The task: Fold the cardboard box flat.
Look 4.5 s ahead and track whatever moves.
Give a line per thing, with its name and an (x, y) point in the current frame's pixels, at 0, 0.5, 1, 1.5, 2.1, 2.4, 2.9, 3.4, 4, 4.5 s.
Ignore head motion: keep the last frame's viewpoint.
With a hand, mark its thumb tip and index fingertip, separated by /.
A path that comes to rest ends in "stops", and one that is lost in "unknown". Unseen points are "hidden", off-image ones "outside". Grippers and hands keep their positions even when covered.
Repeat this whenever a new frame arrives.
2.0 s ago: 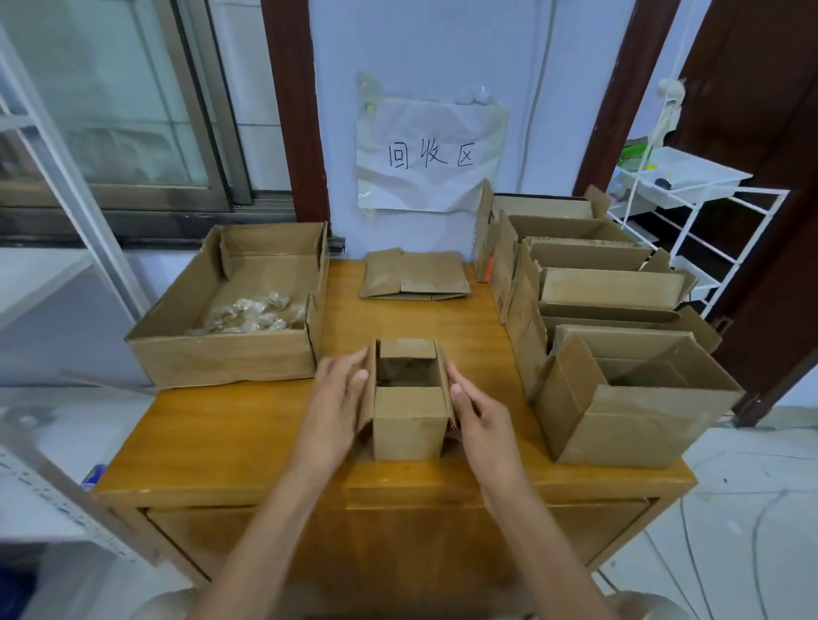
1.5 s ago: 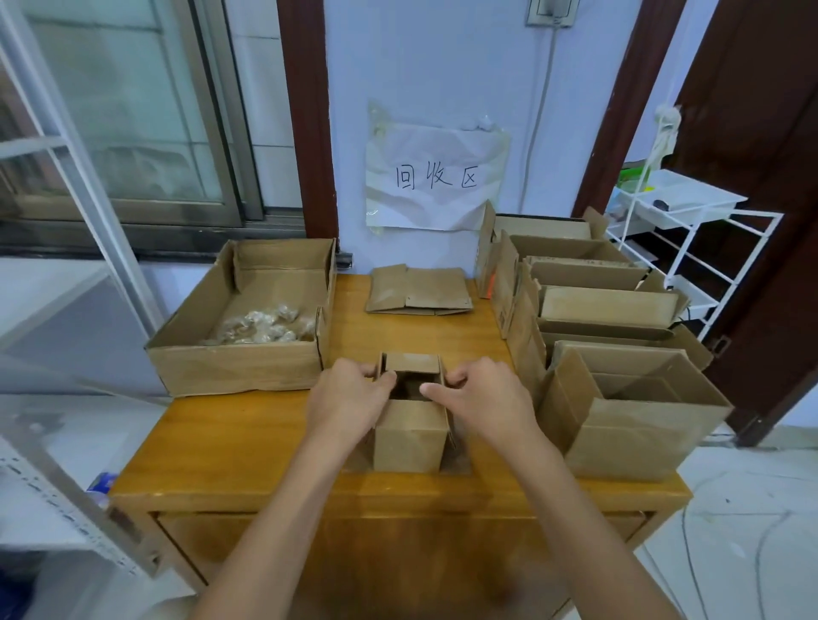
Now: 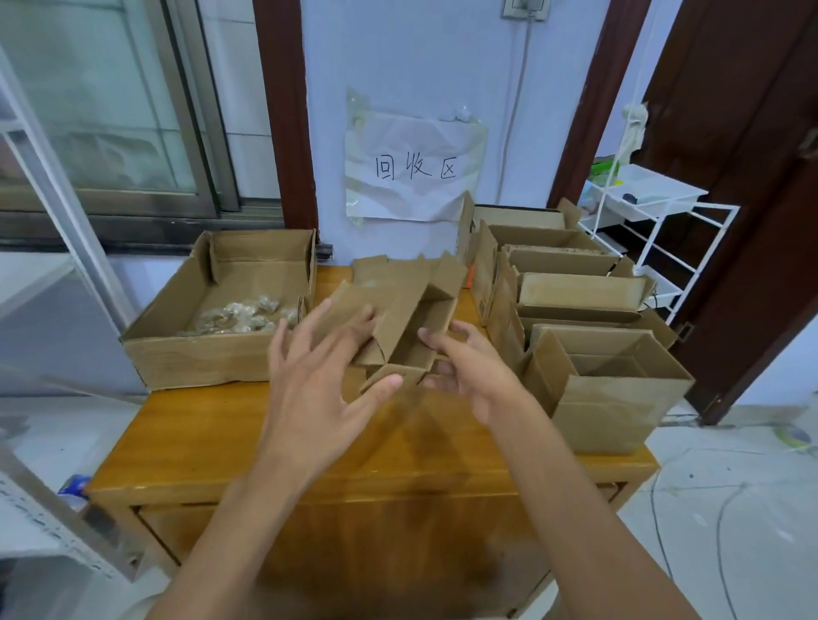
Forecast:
small brown cardboard box: (390, 322) (397, 384) (378, 387) (396, 397) (394, 386) (395, 378) (398, 376) (399, 323) (400, 269) (401, 273)
left hand: (398, 368)/(374, 314) (369, 360)/(386, 375) (362, 381)/(351, 374) (375, 396)/(378, 359) (396, 381)/(379, 351) (396, 373)/(379, 344) (396, 377)/(379, 350) (399, 332)/(380, 306) (402, 275)/(388, 267) (395, 269)/(387, 258)
right hand: (415, 334)/(441, 323) (418, 394)/(442, 392) (497, 399)/(476, 427) (402, 400)/(410, 366) (403, 374)/(413, 345) (402, 368)/(412, 340) (401, 369)/(418, 347) (407, 326)/(415, 300) (414, 274)/(415, 267) (405, 267)/(410, 259)

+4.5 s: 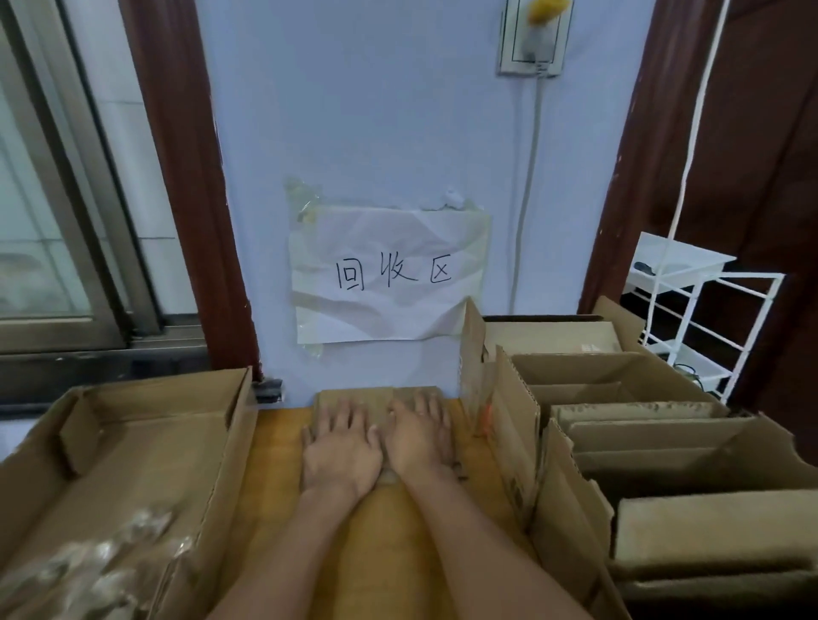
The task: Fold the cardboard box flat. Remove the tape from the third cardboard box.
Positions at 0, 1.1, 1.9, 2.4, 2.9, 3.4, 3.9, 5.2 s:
left hand: (371, 422)/(360, 399) (358, 463)/(344, 428) outside outside unknown
right hand: (386, 416)/(394, 396) (385, 442)/(392, 420) outside unknown

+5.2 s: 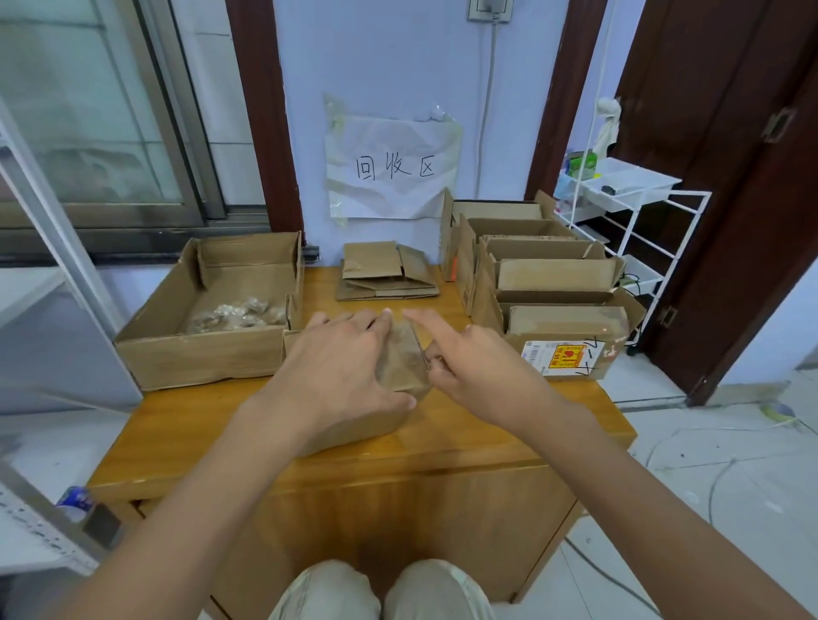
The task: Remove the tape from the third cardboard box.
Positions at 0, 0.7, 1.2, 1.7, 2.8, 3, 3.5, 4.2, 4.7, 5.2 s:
taped brown cardboard box: (368, 386) (356, 383) (348, 391) (344, 393) (349, 395) (348, 396) (347, 395) (361, 385) (409, 413) (447, 452)
strip of clear packing tape: (404, 348) (399, 343) (378, 349) (374, 347) (371, 346) (374, 349) (371, 347) (388, 359) (403, 368) (419, 398)
left hand: (420, 394)/(392, 298) (418, 383)/(383, 303) (401, 389)/(367, 306) (400, 387)/(367, 319) (397, 389)/(362, 313) (399, 391)/(364, 315) (395, 386)/(362, 312) (408, 394)/(369, 317) (410, 383)/(367, 309) (385, 369)/(367, 382)
right hand: (432, 362)/(404, 313) (417, 345)/(420, 334) (387, 357)/(406, 346) (386, 358)/(408, 358) (386, 345)/(412, 361) (394, 343)/(414, 370) (382, 333)/(407, 355) (407, 337)/(414, 365) (436, 336)/(416, 324) (421, 356)/(400, 361)

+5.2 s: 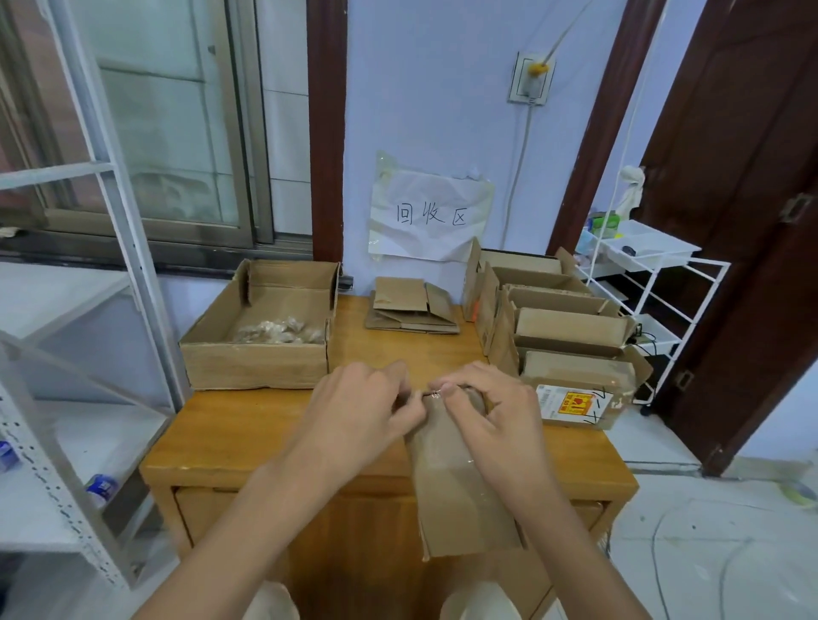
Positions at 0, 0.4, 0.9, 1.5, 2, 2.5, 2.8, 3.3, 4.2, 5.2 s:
taped brown cardboard box: (463, 470) (451, 482) (454, 491) (463, 502) (462, 485) (469, 487) (471, 468) (439, 440) (430, 433) (379, 436)
strip of clear packing tape: (444, 419) (429, 427) (431, 440) (416, 440) (439, 441) (419, 434) (413, 423) (399, 397) (393, 371) (415, 367)
left hand: (417, 391)/(399, 401) (408, 406)/(389, 422) (404, 412)/(391, 432) (395, 431)/(390, 429) (413, 402)/(398, 441) (410, 405)/(401, 449) (408, 426)/(406, 455) (390, 405)/(379, 425) (374, 384)/(335, 400) (414, 427)/(395, 371)
right hand: (449, 384)/(430, 386) (430, 393)/(413, 398) (430, 396)/(416, 403) (423, 409)/(411, 420) (446, 389)/(428, 399) (445, 389)/(434, 400) (436, 384)/(437, 372) (417, 448)/(432, 332) (404, 435)/(428, 331) (452, 387)/(465, 396)

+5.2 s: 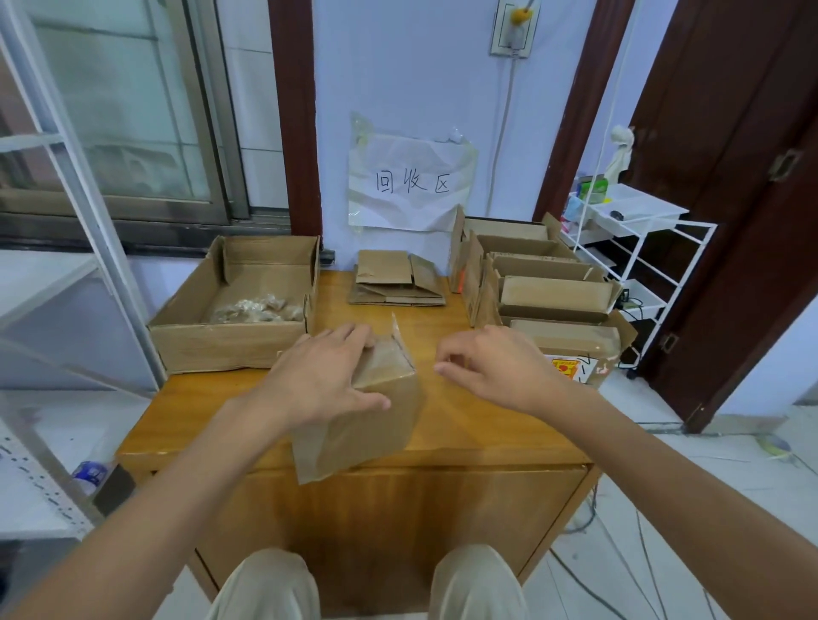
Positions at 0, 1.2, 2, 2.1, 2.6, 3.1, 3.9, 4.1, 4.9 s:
strip of clear packing tape: (395, 340) (400, 348) (401, 345) (401, 345) (404, 344) (413, 345) (408, 349) (406, 353) (410, 343)
right hand: (433, 359)/(447, 368) (403, 341)/(418, 347) (409, 387)/(412, 369) (398, 368)/(419, 361) (399, 362)/(432, 376) (421, 371)/(438, 377) (419, 379)/(426, 375) (414, 383)/(408, 372) (428, 385)/(409, 356)

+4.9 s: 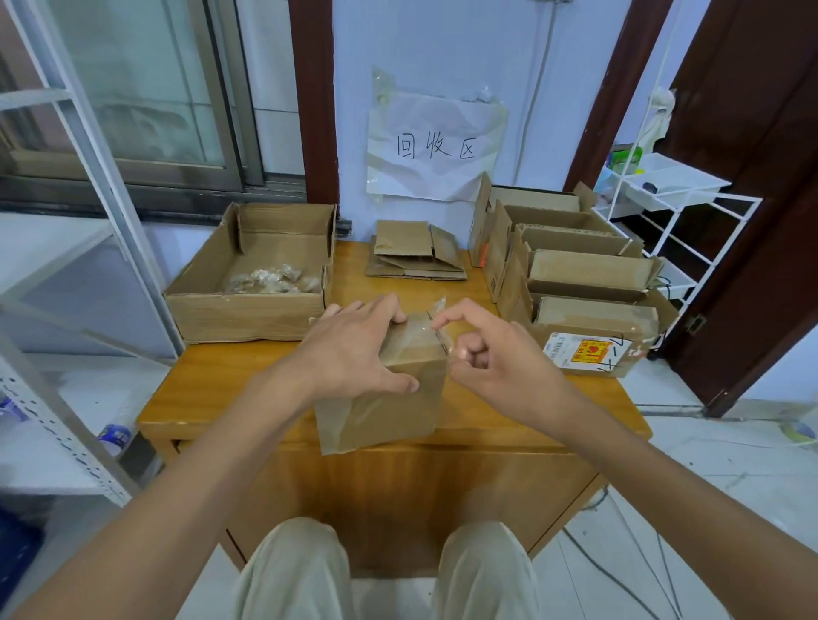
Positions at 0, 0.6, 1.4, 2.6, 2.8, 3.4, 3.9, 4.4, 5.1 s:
strip of clear packing tape: (437, 320) (440, 330) (437, 339) (442, 355) (451, 366) (454, 368) (446, 355) (448, 346) (458, 333)
left hand: (422, 386)/(402, 325) (435, 364)/(405, 323) (428, 358)/(418, 320) (432, 360)/(413, 308) (432, 364)/(413, 309) (431, 385)/(423, 312) (432, 385)/(422, 313) (431, 387)/(420, 308) (432, 383)/(417, 308)
right hand: (455, 364)/(436, 333) (442, 342)/(436, 306) (431, 352)/(431, 330) (429, 336)/(439, 338) (425, 341)/(437, 345) (422, 342)/(428, 342) (413, 341)/(421, 342) (434, 317)/(433, 326) (467, 304)/(475, 327)

